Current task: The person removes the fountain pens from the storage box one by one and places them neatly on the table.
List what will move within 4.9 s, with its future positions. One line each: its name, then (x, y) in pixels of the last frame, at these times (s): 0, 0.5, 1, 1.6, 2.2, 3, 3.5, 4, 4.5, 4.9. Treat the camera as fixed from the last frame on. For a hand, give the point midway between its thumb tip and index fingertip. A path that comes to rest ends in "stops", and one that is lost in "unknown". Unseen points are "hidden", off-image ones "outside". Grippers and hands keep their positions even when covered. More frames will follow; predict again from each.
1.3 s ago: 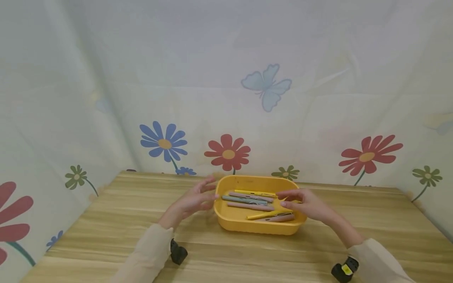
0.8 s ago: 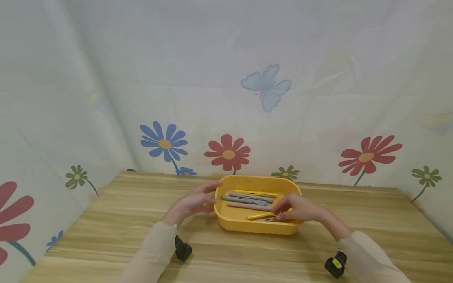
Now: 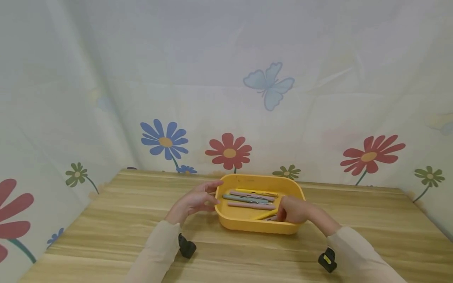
pink fountain pen: (273, 219) (274, 218) (275, 218) (266, 216) (272, 208) (270, 242) (267, 249) stops
right hand: (273, 219) (271, 216) (271, 215) (269, 214) (276, 210) (276, 242) (271, 247) stops

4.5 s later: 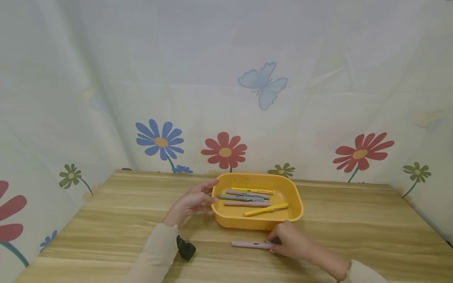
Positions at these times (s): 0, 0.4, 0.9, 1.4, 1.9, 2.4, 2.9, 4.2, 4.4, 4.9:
right hand: (262, 245) (265, 245) (269, 245) (270, 242) (271, 222) (267, 206) (265, 203) (269, 211) (269, 212) (263, 209)

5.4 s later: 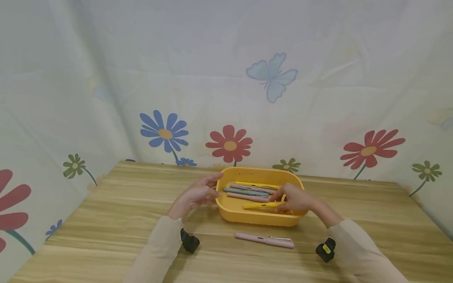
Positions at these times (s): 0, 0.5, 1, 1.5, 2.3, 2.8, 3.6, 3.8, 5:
yellow fountain pen: (267, 206) (267, 207) (271, 202) (270, 212) (266, 243) (265, 247) (263, 254) stops
right hand: (267, 205) (270, 204) (276, 202) (276, 213) (270, 241) (268, 244) (266, 253) (267, 254) (269, 236)

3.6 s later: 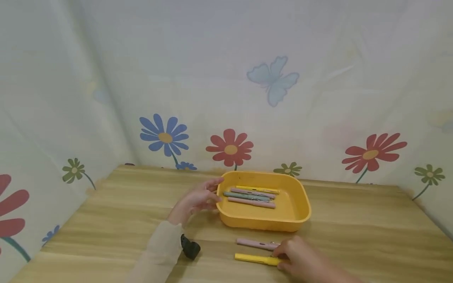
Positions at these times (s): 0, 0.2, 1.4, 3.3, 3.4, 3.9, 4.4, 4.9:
pink fountain pen: (251, 203) (251, 203) (251, 203) (251, 203) (252, 203) (254, 206) (258, 205) (264, 202)
right hand: (268, 258) (269, 260) (271, 241) (257, 202) unknown

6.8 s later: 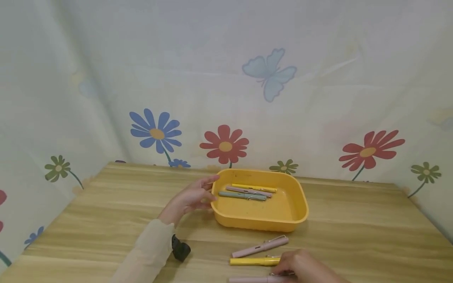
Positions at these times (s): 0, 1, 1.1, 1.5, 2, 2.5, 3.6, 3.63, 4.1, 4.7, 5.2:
pink fountain pen: (260, 280) outside outside outside stops
teal fountain pen: (243, 196) (243, 196) (243, 196) (243, 196) (243, 196) (243, 196) (240, 197) (240, 198) (242, 207) (252, 203) (263, 229)
right hand: (267, 276) (268, 277) (268, 277) (271, 256) (258, 211) (252, 200) (247, 199) (248, 200) (250, 207) (258, 204) (271, 230)

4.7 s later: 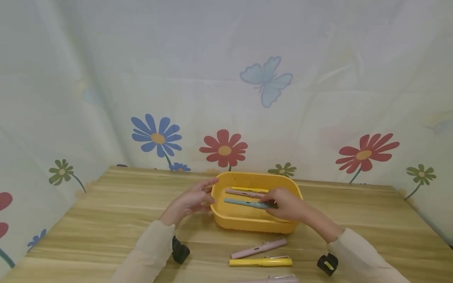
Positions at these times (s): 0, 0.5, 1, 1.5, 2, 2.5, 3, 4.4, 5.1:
teal fountain pen: (251, 204) (261, 230) (266, 261) (269, 282) outside outside stops
right hand: (256, 206) (269, 231) (274, 260) (275, 280) outside outside outside (273, 247) (260, 198)

